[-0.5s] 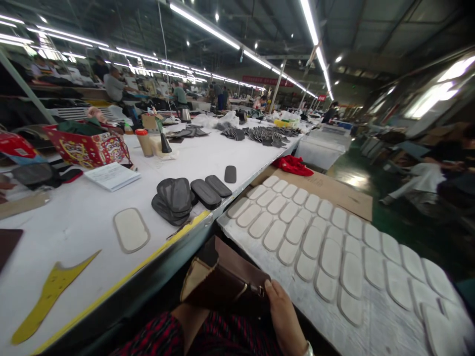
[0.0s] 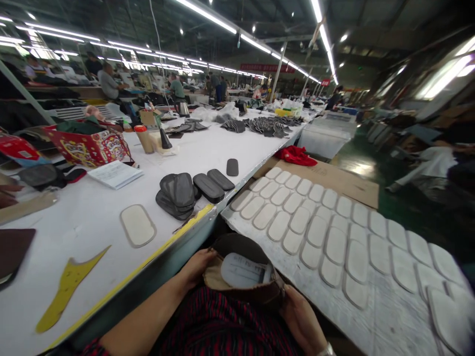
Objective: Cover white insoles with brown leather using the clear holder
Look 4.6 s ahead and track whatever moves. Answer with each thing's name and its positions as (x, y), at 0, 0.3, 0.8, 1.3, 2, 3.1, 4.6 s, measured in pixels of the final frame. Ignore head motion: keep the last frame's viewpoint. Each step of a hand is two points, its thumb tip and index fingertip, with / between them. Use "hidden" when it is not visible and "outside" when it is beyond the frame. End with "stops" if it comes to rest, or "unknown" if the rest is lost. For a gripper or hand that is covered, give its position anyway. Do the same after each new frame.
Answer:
brown leather cover: (242, 269) (248, 280) (246, 280) (253, 283) (254, 279) (255, 287) (256, 287)
clear plastic holder with metal hinge: (245, 272) (247, 275) (246, 274) (254, 277) (255, 275) (257, 281) (258, 281)
left hand: (220, 255)/(222, 255) (226, 258)/(231, 259) (223, 255)/(229, 259) (229, 269)/(232, 257) (245, 254)/(244, 258) (224, 257)/(222, 268) (228, 255)/(221, 265)

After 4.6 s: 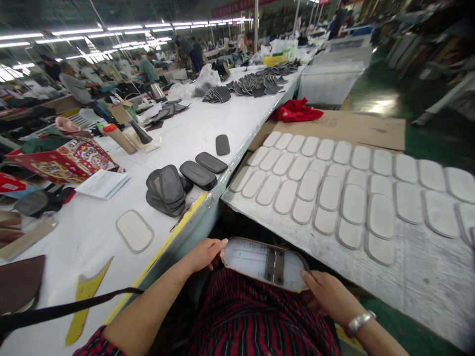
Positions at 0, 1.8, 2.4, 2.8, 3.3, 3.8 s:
left hand: (227, 245)/(222, 256) (228, 250)/(223, 261) (235, 239)/(232, 249) (233, 258)/(225, 255) (229, 254)/(228, 259) (222, 253)/(222, 256)
right hand: (304, 284)/(303, 284) (299, 273)/(302, 288) (295, 255)/(297, 267) (300, 277)/(305, 298) (304, 273)/(308, 286) (309, 280)/(310, 289)

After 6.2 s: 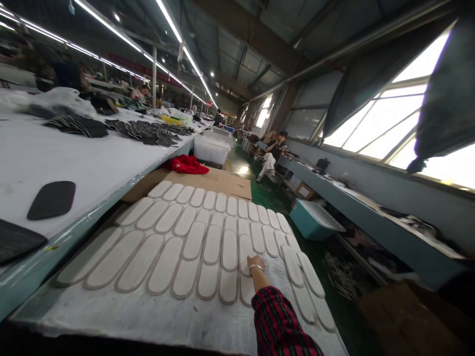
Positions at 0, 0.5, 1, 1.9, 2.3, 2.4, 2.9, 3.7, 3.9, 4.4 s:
white oval insole with grey edge: (246, 253) (246, 269) (246, 298) outside outside outside outside outside outside outside

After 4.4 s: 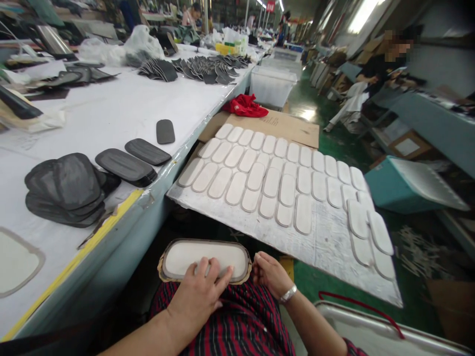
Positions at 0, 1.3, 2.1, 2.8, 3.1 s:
left hand: (222, 304)/(232, 268) (164, 250)/(163, 255) (222, 254)/(228, 234) (232, 248)/(235, 239) (233, 250)/(235, 247)
right hand: (254, 253)/(256, 265) (243, 257)/(250, 266) (248, 232)/(236, 239) (244, 244)/(243, 249) (243, 233)/(234, 244)

